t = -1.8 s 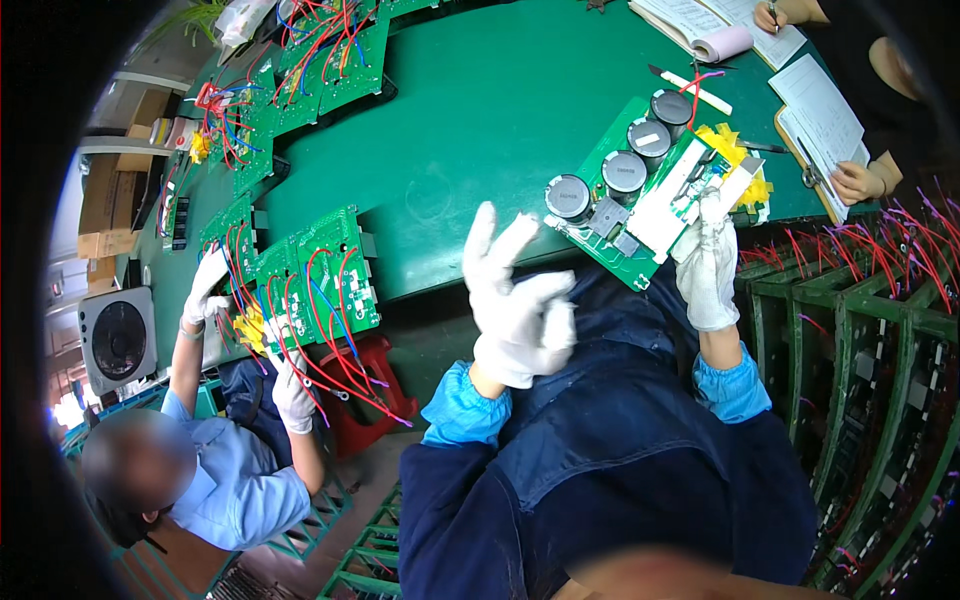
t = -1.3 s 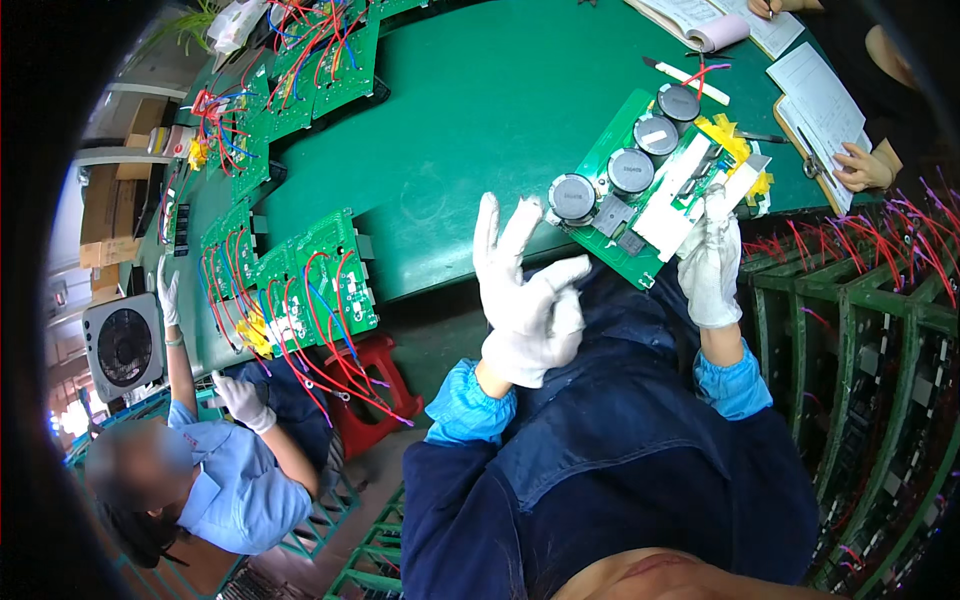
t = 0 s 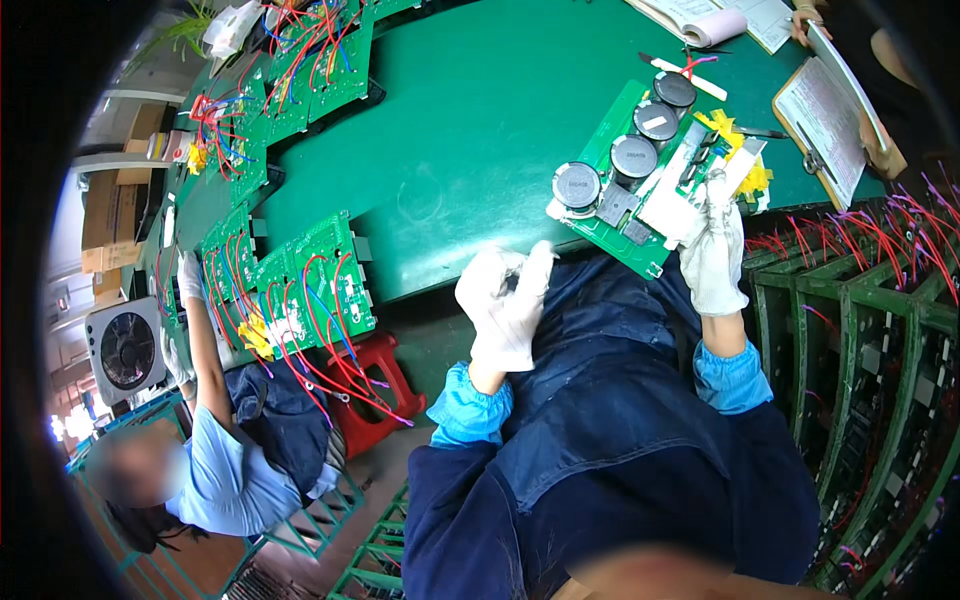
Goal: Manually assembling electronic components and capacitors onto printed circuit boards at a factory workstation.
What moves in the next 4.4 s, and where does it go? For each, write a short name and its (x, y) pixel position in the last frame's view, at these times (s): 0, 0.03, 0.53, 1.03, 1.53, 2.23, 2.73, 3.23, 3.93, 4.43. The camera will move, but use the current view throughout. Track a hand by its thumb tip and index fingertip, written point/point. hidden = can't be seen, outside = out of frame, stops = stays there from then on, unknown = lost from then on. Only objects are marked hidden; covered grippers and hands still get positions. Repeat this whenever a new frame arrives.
green circuit board with capacitors and wires: (638, 180) (637, 180) (582, 193) (510, 194) (505, 202) (512, 201) (503, 198) (507, 201) (531, 201) (509, 205)
utility blade with white taped handle: (741, 165) (741, 165) (691, 155) (712, 149) (578, 200) (550, 224) (526, 246) (545, 263) hidden hidden
left hand: (540, 267)/(521, 248) (547, 270)/(524, 250) (589, 226)/(548, 167) (409, 193)/(457, 164) (423, 192)/(457, 168) (425, 179)/(473, 160) (408, 181)/(476, 159) (413, 182)/(476, 162) (458, 190)/(479, 156) (454, 198)/(448, 154)
right hand: (713, 200)/(702, 177) (713, 200)/(702, 177) (680, 185)/(628, 172) (675, 171)/(648, 150) (600, 206)/(589, 179) (717, 82)/(702, 41) (558, 216)/(523, 183) (590, 239)/(544, 213) (572, 144)/(539, 115) (496, 174)/(419, 175)

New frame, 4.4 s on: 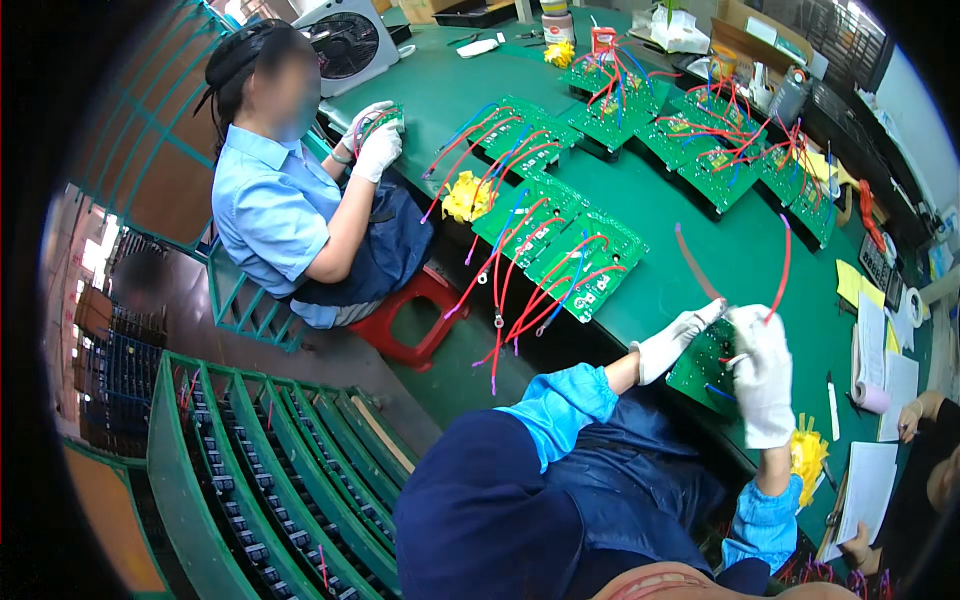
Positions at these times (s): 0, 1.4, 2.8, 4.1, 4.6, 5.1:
green circuit board with capacitors and wires: (711, 367) (694, 356) (712, 368) (707, 367) (703, 368) hidden
utility blade with white taped handle: hidden (743, 298) (732, 423) (735, 384) (726, 384) (728, 387)
left hand: (701, 329)/(716, 301) (706, 297)/(724, 309) (684, 300)/(677, 275) (685, 290)/(672, 269) (681, 291)/(670, 275) unknown
right hand: (751, 355)/(732, 308) (759, 330)/(758, 308) (734, 441)/(745, 423) (753, 406)/(755, 378) (745, 410)/(743, 379) (747, 414)/(747, 382)

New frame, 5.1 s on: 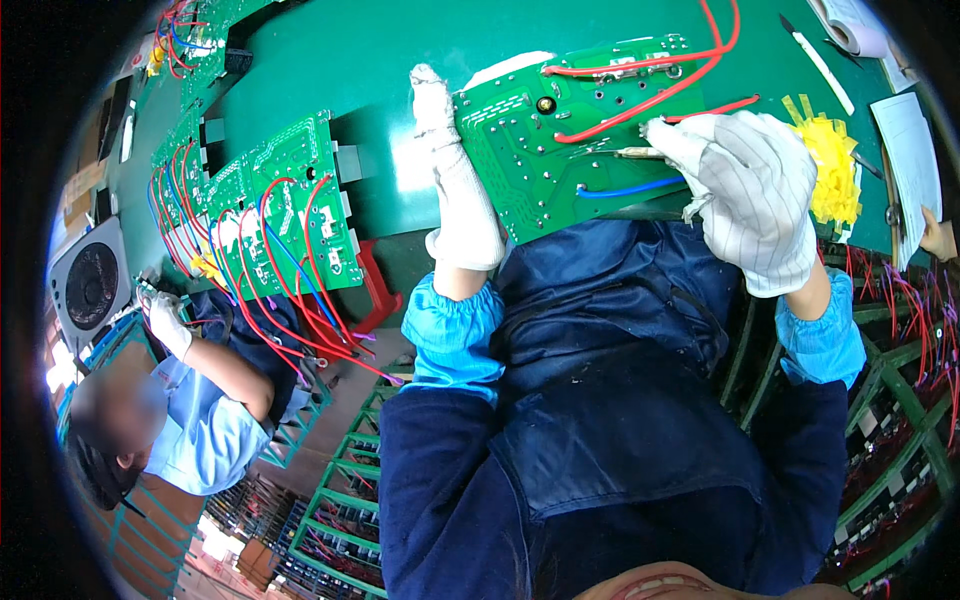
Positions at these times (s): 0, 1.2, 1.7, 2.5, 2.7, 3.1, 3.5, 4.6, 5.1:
utility blade with white taped handle: (633, 153) (631, 138) (624, 160) (627, 159) (638, 157) (619, 266) (566, 386) (575, 267) (566, 267)
right hand: (700, 170)/(659, 131) (693, 162)/(665, 124) (689, 182)/(652, 140) (693, 188)/(656, 142) (694, 184)/(661, 135) (634, 231)/(618, 166) (587, 320)/(555, 278) (602, 272)/(598, 250) (591, 280)/(589, 257)

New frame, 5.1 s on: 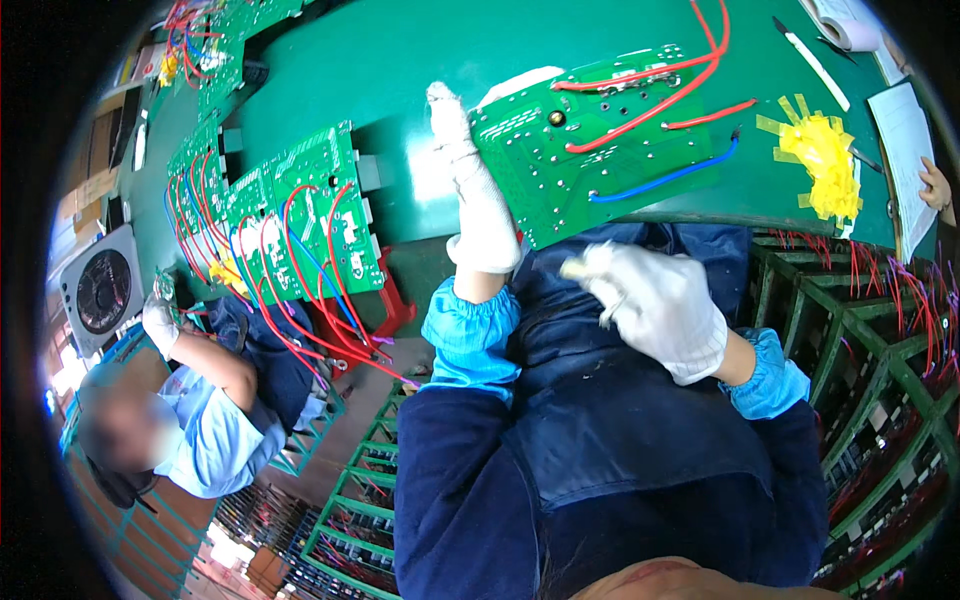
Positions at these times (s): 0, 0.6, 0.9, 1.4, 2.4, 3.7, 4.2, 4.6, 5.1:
utility blade with white taped handle: (578, 270) (704, 206) (692, 209) (740, 224) (713, 171) hidden hidden hidden hidden
left hand: (433, 105)/(462, 77) (418, 95)/(532, 77) (418, 102)/(519, 79) (415, 103)/(539, 82) (426, 98)/(554, 83) (434, 79)/(530, 55) (432, 85)/(524, 71) (466, 80)/(542, 79) (470, 99)/(538, 93)
right hand: (602, 282)/(600, 259) (710, 232)/(722, 191) (705, 236)/(714, 190) (734, 210)/(755, 170) (705, 151)/(694, 94) unknown

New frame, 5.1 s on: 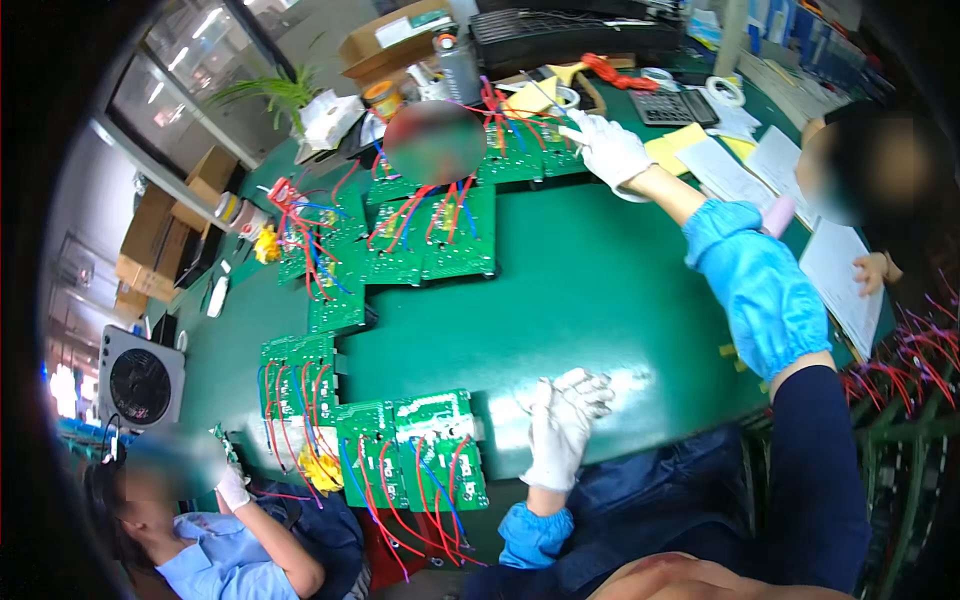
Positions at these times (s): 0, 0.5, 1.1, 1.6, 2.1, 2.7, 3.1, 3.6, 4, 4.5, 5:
green circuit board with capacitors and wires: (561, 150) (600, 210) (637, 395) (640, 398) (634, 400) (633, 400) (632, 403) (633, 397) (646, 396) (652, 392) (662, 387)
utility blade with white taped handle: hidden hidden (718, 369) (658, 369) (655, 382) (645, 380) (705, 364) hidden hidden hidden (708, 369)
left hand: (540, 380)/(582, 373) (538, 386)/(583, 376) (574, 399)/(554, 367) (582, 388)/(574, 356) (582, 398)/(568, 368) (575, 398)/(569, 375) (574, 399)/(565, 375) (580, 399)/(572, 375) (568, 413)/(576, 372) (625, 421)/(578, 379) (667, 425)/(654, 368)
right hand: (581, 145)/(574, 118) (590, 176)/(598, 188) (708, 385)/(695, 363) (690, 389)/(671, 350) (678, 391)/(653, 367) (667, 402)/(647, 373) (693, 356)/(673, 330) (669, 384)/(655, 362) (811, 330)/(816, 299) (767, 372)/(761, 340) (704, 379)/(696, 362)

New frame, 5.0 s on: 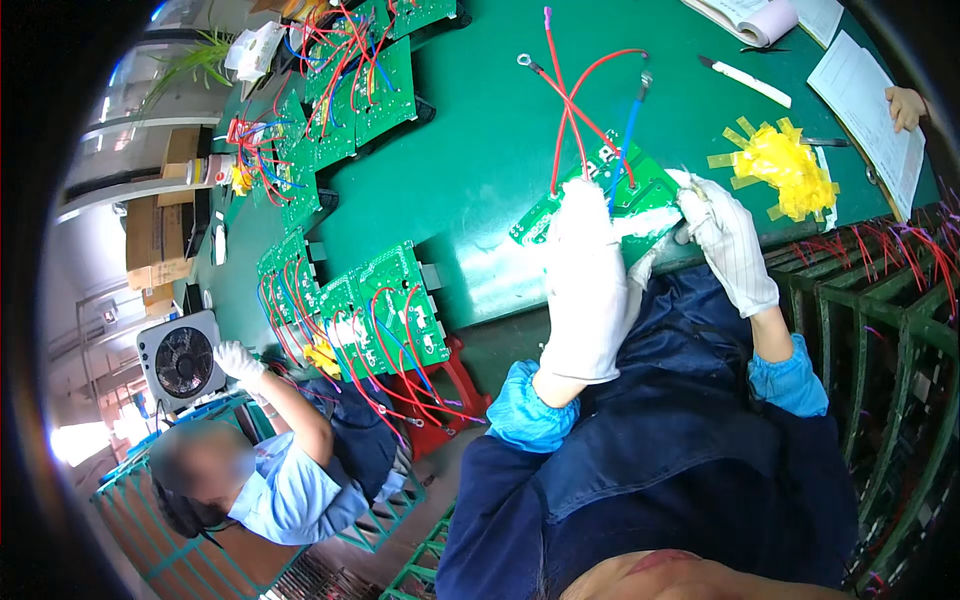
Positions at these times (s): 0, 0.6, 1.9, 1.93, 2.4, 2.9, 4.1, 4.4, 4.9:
green circuit board with capacitors and wires: (618, 207) (581, 214) (586, 233) stops
utility blade with white taped handle: (690, 187) (707, 186) (649, 269) (642, 278) (679, 253) (677, 209) (678, 150) (678, 130) hidden
strip of yellow tape: hidden (607, 184) (628, 216) (628, 216) (628, 226) (629, 230) (624, 230) (632, 149) (784, 183)
left hand: (644, 257)/(596, 184) (528, 198)/(525, 177) (552, 217)/(569, 190) (554, 214)/(570, 189) (552, 211)/(570, 189) (555, 228)/(571, 204) (571, 218)/(591, 203) (562, 205)/(581, 186) (557, 201)/(570, 179)
right hand: (684, 199)/(675, 179) (700, 190)/(703, 154) (670, 248)/(621, 235) (669, 252)/(619, 239) (704, 233)/(651, 218) (689, 223)/(661, 190) (685, 194)/(647, 194) (754, 144)/(704, 112) (795, 208)/(794, 163)

